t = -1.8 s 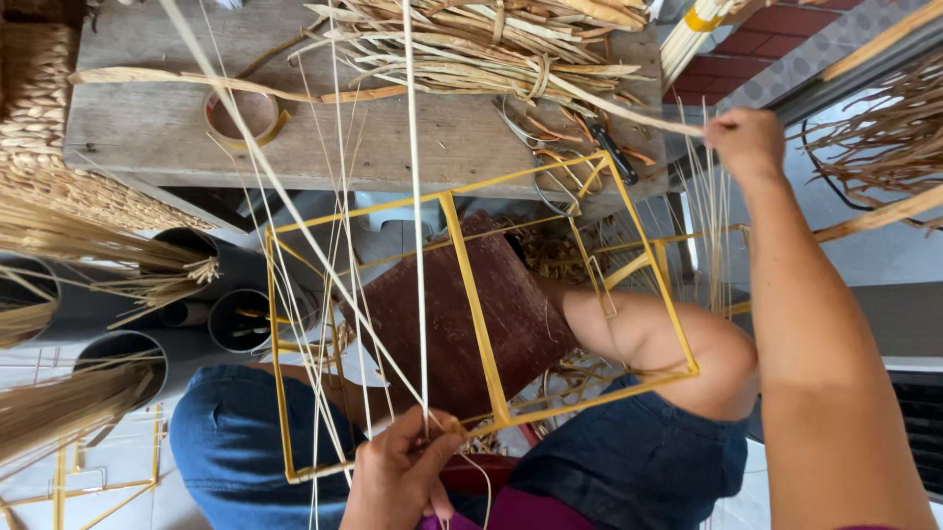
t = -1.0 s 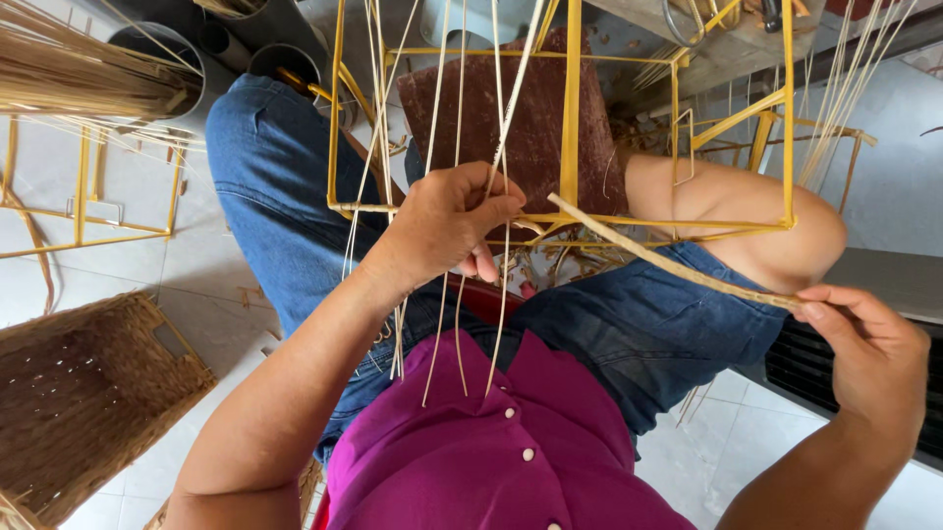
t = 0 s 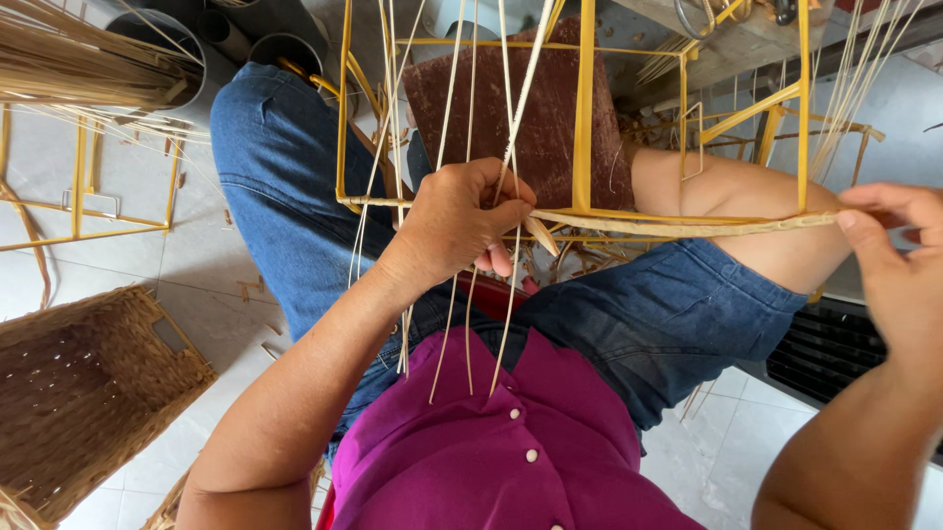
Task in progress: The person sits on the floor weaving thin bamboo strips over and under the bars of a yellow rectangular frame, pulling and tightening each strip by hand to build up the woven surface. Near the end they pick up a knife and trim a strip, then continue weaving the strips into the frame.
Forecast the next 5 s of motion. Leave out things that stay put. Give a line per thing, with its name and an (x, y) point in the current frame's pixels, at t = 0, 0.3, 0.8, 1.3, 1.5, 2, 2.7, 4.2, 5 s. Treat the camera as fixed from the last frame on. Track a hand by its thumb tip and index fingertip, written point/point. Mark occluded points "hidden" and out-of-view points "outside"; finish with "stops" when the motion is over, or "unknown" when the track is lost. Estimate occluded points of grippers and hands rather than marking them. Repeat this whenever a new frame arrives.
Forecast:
yellow rectangular wire frame: (578, 100) (579, 105) (580, 103) (589, 103) (590, 99) (588, 98) (594, 106) (598, 105) (601, 107)
flat tan dried fibre strip: (685, 228) (721, 237) (705, 239) (754, 220) (750, 136) (572, 77) (533, 223) (552, 236) (573, 279)
left hand: (527, 204)/(525, 209) (527, 206)/(525, 207) (539, 204)/(523, 212) (540, 197)/(533, 200) (541, 198)/(541, 201) (539, 192)/(529, 210) (540, 186)/(519, 218) (537, 202)/(537, 196) (564, 212)/(545, 171)
right hand: (854, 218)/(867, 198) (582, 269)/(582, 243) (547, 185)/(551, 185) (586, 216)/(586, 205) (586, 167)/(581, 170) (547, 270)/(541, 256) (516, 241)/(508, 235) (558, 248)/(554, 243) (588, 300)/(575, 310)

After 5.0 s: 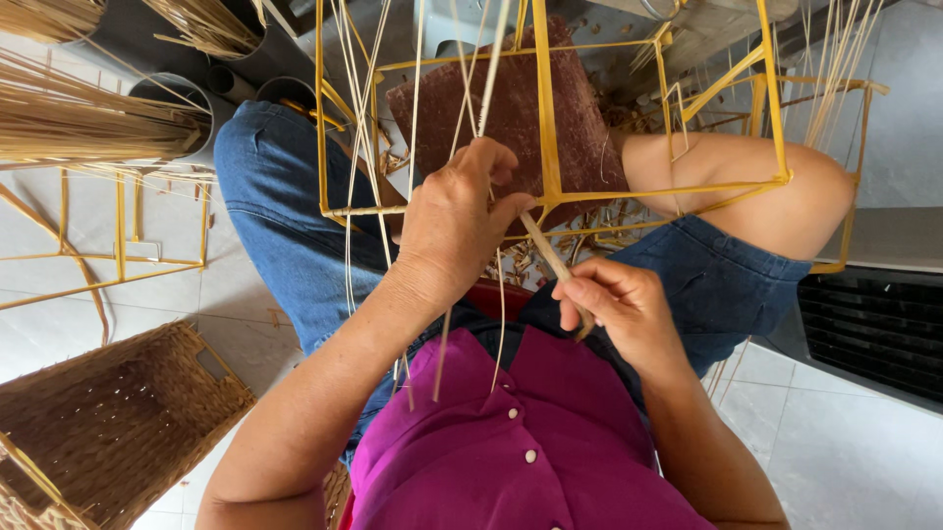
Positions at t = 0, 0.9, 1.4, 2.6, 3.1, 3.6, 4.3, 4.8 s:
yellow rectangular wire frame: (547, 94) (548, 89) (537, 85) (552, 88) (546, 103) (543, 130) (548, 124) (547, 117)
flat tan dried fibre strip: (554, 265) (570, 129) (517, 80) (529, 84) (506, 101) (499, 132) (490, 125) (502, 119)
pair of thin bamboo strips: hidden hidden hidden (811, 187) (550, 130) (522, 216) (525, 231) (524, 224)
left hand: (529, 199)/(504, 162) (515, 188)/(510, 175) (509, 183)/(505, 192) (522, 179)/(522, 184) (516, 180)/(511, 185) (511, 181)/(503, 172) (509, 185)/(492, 168) (509, 182)/(504, 158)
right hand: (570, 284)/(560, 296) (570, 93)/(536, 95) (915, 188)/(908, 177) outside unknown

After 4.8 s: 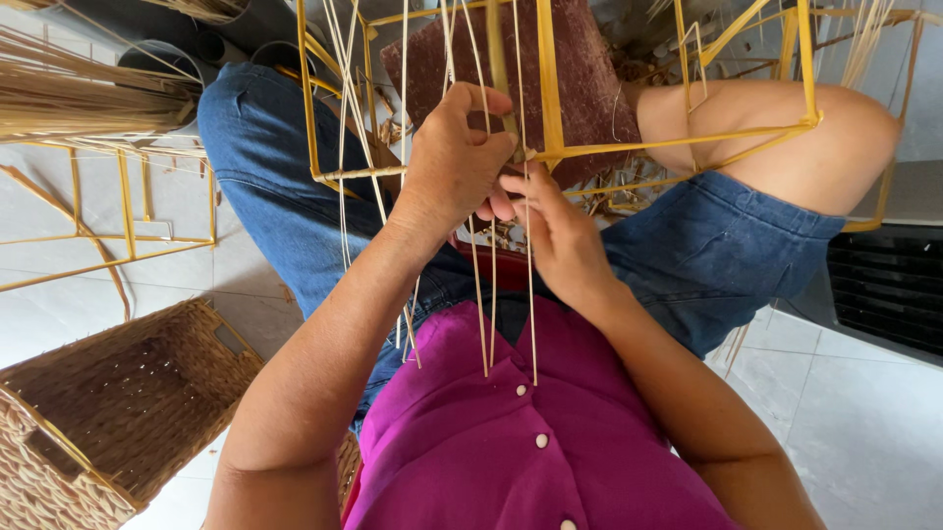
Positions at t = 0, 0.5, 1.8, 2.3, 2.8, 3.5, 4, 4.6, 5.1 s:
yellow rectangular wire frame: (548, 62) (548, 58) (554, 43) (557, 38) (555, 34) stops
flat tan dried fibre strip: (498, 66) (514, 161) (543, 192) (638, 173) (597, 132) (527, 127) (567, 229) (660, 90) (642, 70)
pair of thin bamboo strips: (526, 184) (523, 175) (530, 167) (531, 150) (532, 145) (519, 143) (527, 143) (514, 131) (513, 119)
left hand: (508, 137)/(502, 111) (514, 136)/(526, 141) (535, 141)/(530, 174) (503, 140)/(507, 118) (539, 168)/(532, 138) (546, 165)/(534, 184) (543, 133)/(539, 162) (562, 139)/(556, 131) (560, 166)/(565, 138)
right hand: (529, 202)/(532, 154) (511, 186)/(499, 191) (551, 210)/(548, 189) (643, 152)/(605, 158) (599, 94)/(556, 90) (554, 211)/(554, 188) (563, 202)/(554, 204) (661, 147)/(617, 147) (585, 140)/(592, 116)

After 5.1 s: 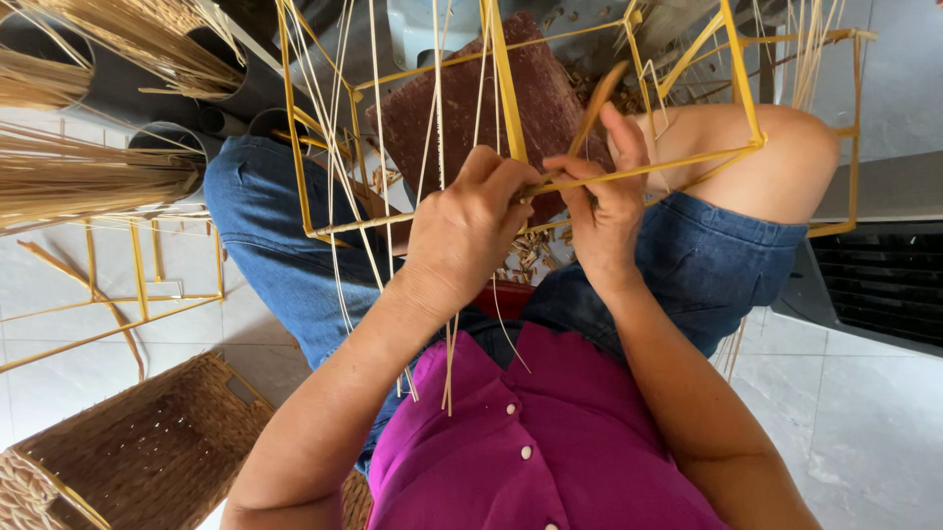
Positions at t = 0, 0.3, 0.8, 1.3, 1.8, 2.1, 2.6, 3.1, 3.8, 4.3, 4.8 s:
yellow rectangular wire frame: (508, 91) (509, 97) (506, 89) (508, 90) (510, 90) (503, 85) (505, 77) (504, 76) (505, 74) (516, 67) (510, 101)
flat tan dried fibre strip: (592, 115) (544, 227) (591, 97) (549, 195) (579, 198) (525, 95) (510, 113) (512, 111) (515, 109) (531, 105) (563, 212)
pair of thin bamboo strips: (480, 169) (483, 173) (480, 167) (480, 164) (481, 142) (478, 136) (472, 124) (470, 132) (472, 121) (476, 120) (498, 178)
pair of thin bamboo strips: hidden hidden hidden hidden hidden hidden (791, 142) (834, 152) (795, 163) (895, 166) outside
left hand: (528, 206)/(529, 181) (522, 200)/(529, 186) (536, 184)/(526, 184) (528, 189)/(529, 178) (545, 194)/(537, 176) (538, 180)/(524, 181) (525, 185)/(519, 187) (525, 187)/(515, 189) (529, 186)/(518, 186) (540, 185)/(522, 168) (653, 242)/(659, 209)
right hand: (553, 177)/(555, 157) (546, 253)/(549, 262) (600, 197)/(572, 205) (560, 206)/(555, 207) (605, 171)/(569, 179) (854, 158)/(845, 151) (790, 189)/(790, 191) (835, 198)/(831, 192) (782, 191)/(782, 192) (866, 195)/(869, 192) outside

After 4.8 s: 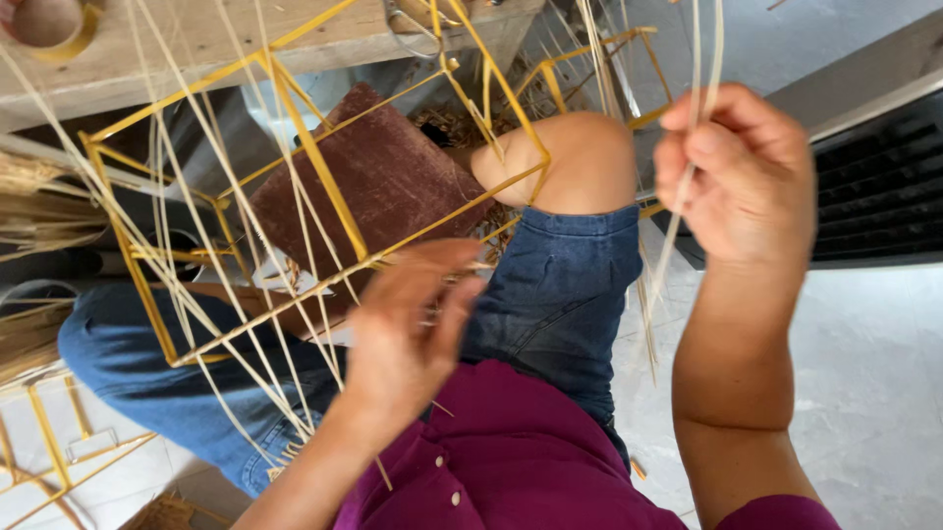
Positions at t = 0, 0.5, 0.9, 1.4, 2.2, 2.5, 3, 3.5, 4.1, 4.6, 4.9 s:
yellow rectangular wire frame: (315, 162) (315, 162) (315, 162) (315, 162) (315, 162) (315, 162) (321, 188) (321, 180) (324, 180) (331, 190) (334, 189)
flat tan dried fibre strip: (386, 265) (386, 265) (386, 265) (386, 265) (386, 265) (386, 265) (402, 277) (420, 257) (359, 177) (346, 192) (349, 190)
pair of thin bamboo strips: (321, 228) (321, 228) (321, 228) (321, 228) (321, 228) (321, 228) (324, 262) (327, 254) (320, 241) (327, 261) (331, 260)
pair of thin bamboo strips: (700, 125) (451, 195) (413, 226) (425, 233) (434, 236) (449, 232) (439, 238) (418, 238) (400, 199) (386, 244) (393, 247)
left hand: (469, 279)/(463, 249) (458, 269)/(490, 266) (409, 256)/(439, 237) (430, 281)/(440, 238) (439, 294)/(468, 279) (450, 318)/(476, 308) (367, 273)/(361, 242) (384, 257)/(377, 250) (384, 251)/(376, 251) (382, 252)/(367, 248) (385, 251)/(367, 239)
right hand: (701, 133)/(677, 133) (495, 126)/(471, 125) (467, 302)/(466, 307) (446, 260)/(444, 256) (440, 253)/(442, 247) (458, 227)/(438, 211) (448, 282)/(453, 282) (427, 246)/(417, 246) (403, 145)/(391, 141) (382, 223)/(371, 208) (420, 235)/(421, 230)

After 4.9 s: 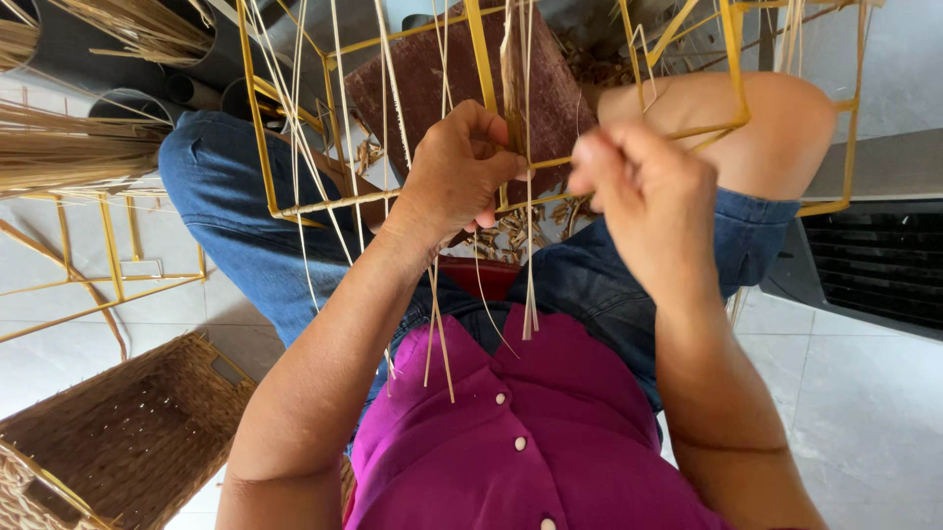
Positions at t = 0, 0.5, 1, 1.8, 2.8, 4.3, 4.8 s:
yellow rectangular wire frame: (485, 77) (486, 69) (486, 74) (484, 66) (487, 56) (499, 25) (509, 36)
flat tan dried fibre strip: (510, 81) (515, 78) (513, 98) (516, 154) (564, 102) (606, 90) (609, 94)
pair of thin bamboo strips: (460, 155) (458, 149) (460, 153) (457, 142) (464, 131) hidden hidden
pair of thin bamboo strips: (529, 162) (529, 172) (530, 176) (526, 167) (533, 166) (501, 124) (499, 123)
thin bamboo strip: hidden hidden hidden hidden hidden (788, 140) (839, 140)
left hand: (520, 163)/(503, 144) (517, 159)/(496, 137) (510, 156)/(502, 135) (515, 154)/(532, 150) (538, 147)/(520, 164) (546, 148)/(543, 160) (549, 150)/(544, 163)
right hand: (571, 156)/(570, 151) (531, 251)/(530, 267) (534, 271)/(533, 285) (524, 144)/(515, 131) (568, 169)/(575, 124) (792, 164)/(797, 165) (811, 169)/(809, 162)

